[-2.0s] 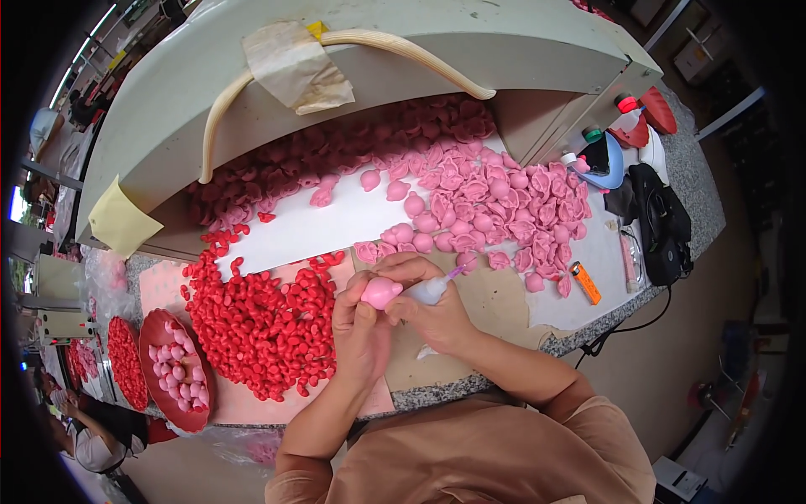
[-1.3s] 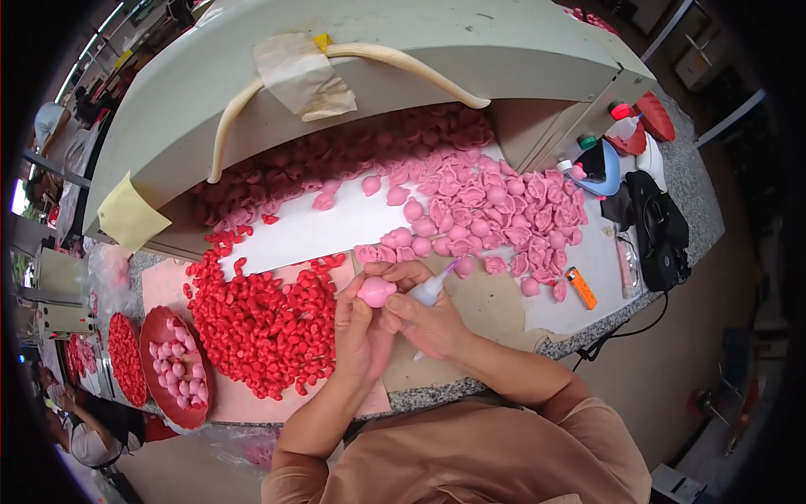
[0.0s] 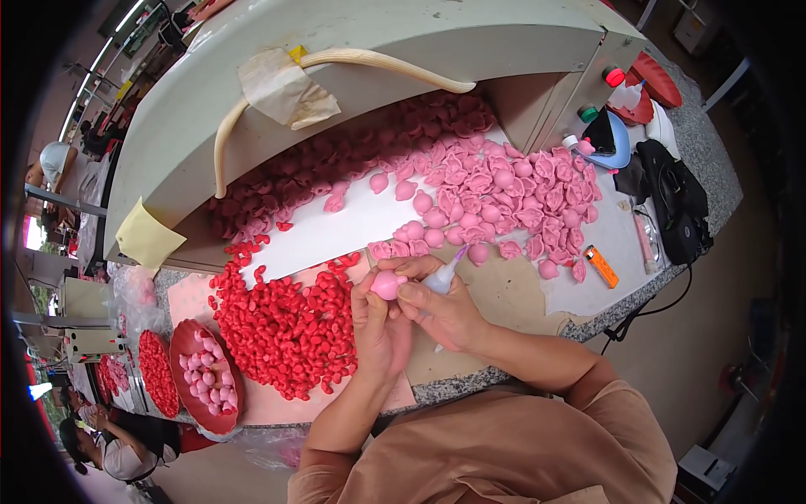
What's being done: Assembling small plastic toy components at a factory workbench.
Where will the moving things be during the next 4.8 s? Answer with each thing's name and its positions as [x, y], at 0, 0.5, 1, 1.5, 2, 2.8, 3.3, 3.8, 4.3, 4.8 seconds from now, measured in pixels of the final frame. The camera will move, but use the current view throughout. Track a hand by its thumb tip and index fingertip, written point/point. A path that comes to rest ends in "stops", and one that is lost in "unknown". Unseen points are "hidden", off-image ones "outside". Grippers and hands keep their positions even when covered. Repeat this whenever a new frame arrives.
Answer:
pink toy figure with red feet: [387, 285] [387, 285] [387, 286] [387, 286] [393, 292] [394, 288] [399, 291] [399, 291] [398, 295] [401, 297]
small glue bottle with purple nozzle: [440, 278] [440, 278] [439, 280] [440, 280] [437, 294] [438, 290] [443, 287] [441, 289] [443, 293] [446, 301]
left hand: [362, 298]/[370, 272] [367, 294]/[370, 271] [367, 295]/[369, 273] [365, 297]/[369, 273] [378, 311]/[375, 291] [379, 306]/[373, 281] [394, 311]/[379, 273] [394, 309]/[381, 278] [399, 312]/[386, 282] [404, 313]/[392, 281]
right hand: [408, 290]/[401, 274] [408, 289]/[402, 273] [408, 291]/[402, 274] [408, 289]/[403, 274] [396, 311]/[391, 278] [396, 303]/[395, 278] [403, 307]/[406, 282] [405, 312]/[400, 278] stops

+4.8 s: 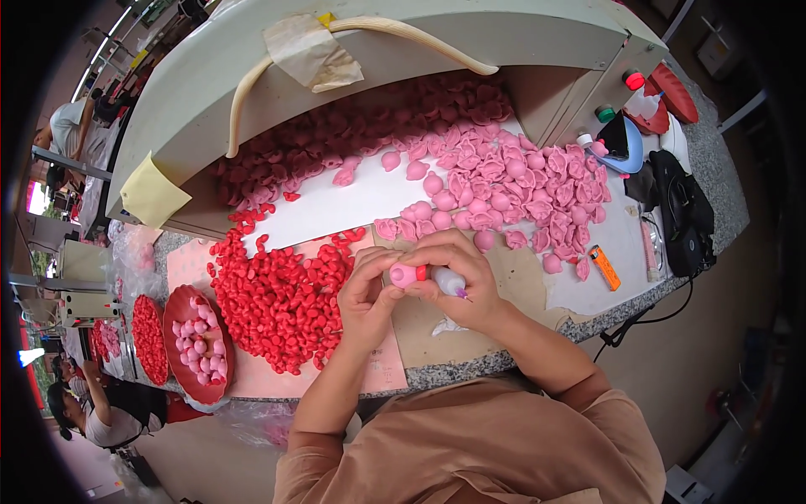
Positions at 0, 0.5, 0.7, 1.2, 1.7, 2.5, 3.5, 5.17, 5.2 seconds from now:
pink toy figure with red feet: [404, 275] [406, 273] [404, 266] [402, 238] [408, 256] [389, 243] [412, 259] [392, 251] [391, 251]
small glue bottle with purple nozzle: [450, 282] [451, 283] [446, 274] [445, 247] [447, 263] [504, 233] [448, 234] [443, 251] [441, 255]
crumpled white tissue: [447, 326] [447, 326] [447, 326] [447, 326] [447, 326] [443, 253] [392, 241] hidden hidden
left hand: [405, 292]/[397, 258] [407, 291]/[399, 257] [404, 283]/[396, 251] [400, 252]/[399, 228] [404, 268]/[400, 240] [375, 249]/[388, 225] [387, 252]/[398, 238] [387, 266]/[379, 233] [386, 266]/[378, 234]
right hand: [408, 293]/[409, 262] [409, 291]/[412, 261] [408, 283]/[409, 255] [411, 253]/[407, 232] [415, 272]/[410, 245] [462, 246]/[460, 231] [425, 231]/[429, 217] [411, 265]/[400, 233] [407, 269]/[397, 236]

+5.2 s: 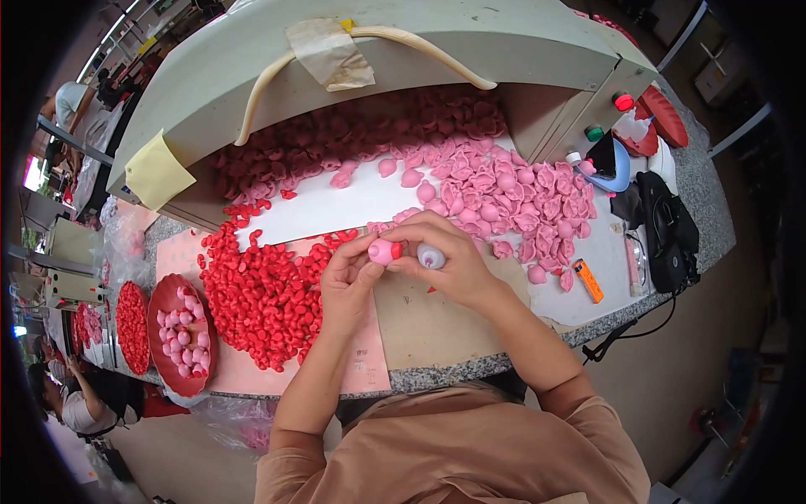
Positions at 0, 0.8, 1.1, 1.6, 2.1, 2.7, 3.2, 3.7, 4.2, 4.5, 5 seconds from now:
small glue bottle with purple nozzle: [431, 257] [422, 262] [424, 253] [426, 253] [424, 259] [422, 270] [418, 268] [421, 263] [422, 250] [426, 240] [428, 238]
left hand: [377, 266]/[370, 235] [375, 263]/[373, 235] [373, 257]/[372, 229] [376, 261]/[371, 233] [379, 266]/[374, 237] [377, 270]/[374, 241] [367, 260]/[362, 227] [368, 255]/[372, 236] [359, 247]/[376, 232] [357, 242]/[376, 228] [371, 246]/[380, 232]
right hand: [397, 270]/[389, 237] [390, 267]/[387, 241] [393, 259]/[389, 228] [392, 261]/[389, 234] [390, 265]/[387, 242] [389, 269]/[387, 245] [386, 269]/[384, 241] [387, 267]/[388, 237] [392, 255]/[387, 230] [394, 251]/[385, 234] [399, 245]/[389, 231]

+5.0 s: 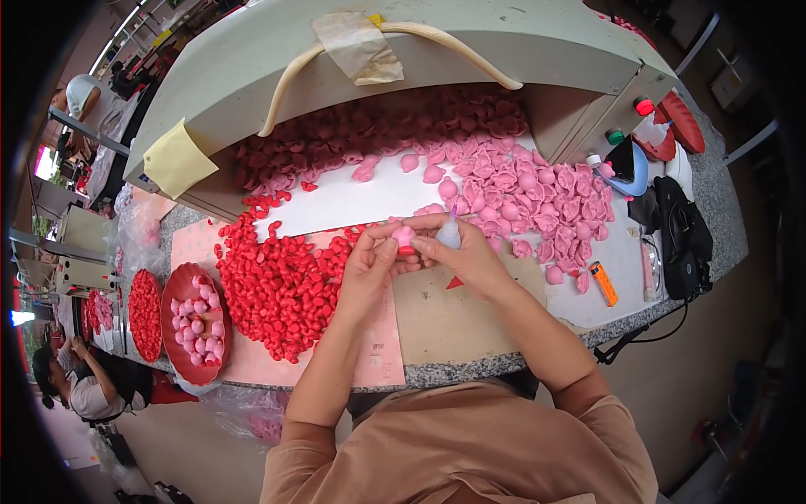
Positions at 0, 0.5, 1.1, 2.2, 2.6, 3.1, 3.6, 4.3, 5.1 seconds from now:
pink toy figure with red feet: [404, 238] [406, 244] [406, 244] [408, 243] [394, 241] [217, 294] hidden hidden hidden
small glue bottle with purple nozzle: [448, 234] [450, 235] [452, 235] [455, 234] [455, 230] [471, 235] [469, 240] [417, 257] [414, 241]
pink plastic half shell: hidden hidden hidden hidden hidden hidden hidden [278, 218] [330, 220]
left hand: [392, 240]/[401, 226] [399, 247]/[402, 237] [399, 248]/[403, 238] [398, 248]/[403, 231] [376, 232]/[400, 228] [225, 294]/[213, 285] [291, 220]/[285, 206] [286, 219]/[279, 196] [345, 215]/[348, 207]
right hand: [420, 240]/[410, 226] [421, 246]/[412, 230] [421, 248]/[413, 233] [424, 240]/[414, 224] [421, 237]/[412, 223] [449, 221]/[436, 209] [440, 235]/[431, 216] [405, 253]/[398, 239] [397, 248]/[389, 224]

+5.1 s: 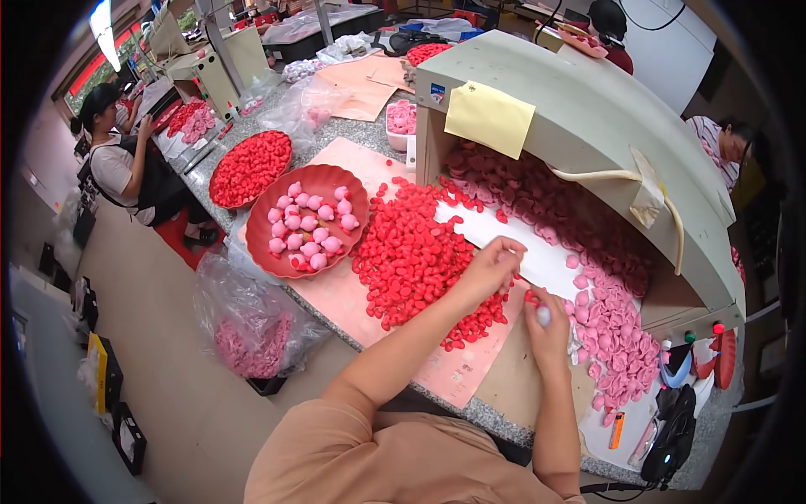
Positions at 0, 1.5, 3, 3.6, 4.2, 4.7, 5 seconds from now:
small glue bottle with purple nozzle: [543, 315] [568, 322] [559, 326] [564, 328] [561, 328] stops
pink plastic half shell: [506, 255] [526, 292] [543, 304] [548, 308] [545, 306] stops
red plastic feet piece: [530, 297] [555, 301] [546, 311] [555, 313] [555, 312] [552, 314] [548, 311]
left hand: [522, 261]/[524, 257] [527, 284]/[531, 282] [543, 306]/[536, 303] [547, 310]/[545, 306] [552, 308]/[561, 308] [544, 310]/[554, 308] [544, 304]/[551, 303]
right hand: [527, 310]/[536, 291] [557, 309]/[551, 297] [544, 317]/[537, 311] stops

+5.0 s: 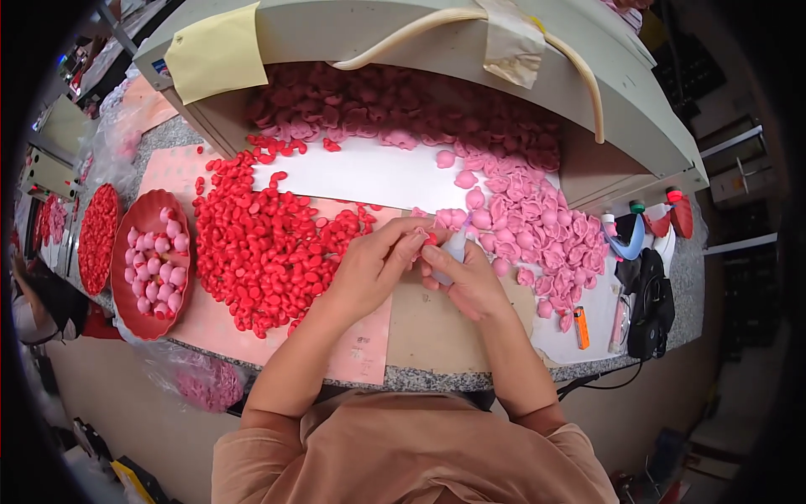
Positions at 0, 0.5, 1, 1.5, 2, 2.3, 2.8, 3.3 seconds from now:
small glue bottle with purple nozzle: [451, 252] [453, 252] [455, 250] [459, 252] [455, 247] [458, 253] [448, 256] [466, 234]
pink plastic half shell: [417, 236] [418, 247] [424, 245] [425, 244] [425, 237] [424, 233] [423, 225] [386, 207]
red plastic feet piece: [431, 238] [430, 241] [434, 242] [438, 238] [433, 237] [442, 241] [427, 237] [385, 219]
left hand: [418, 237]/[430, 228] [415, 239]/[431, 234] [419, 238]/[436, 233] [421, 233]/[440, 229] [422, 236]/[432, 224] [425, 235]/[440, 231] [419, 244]/[421, 208] [363, 199]/[390, 192]
right hand: [429, 246]/[421, 244] [426, 250]/[421, 248] [429, 252]/[427, 252] [433, 247]/[424, 242] [429, 246]/[426, 242] [431, 246]/[429, 242] [441, 234]/[427, 237] [446, 228]/[440, 219]

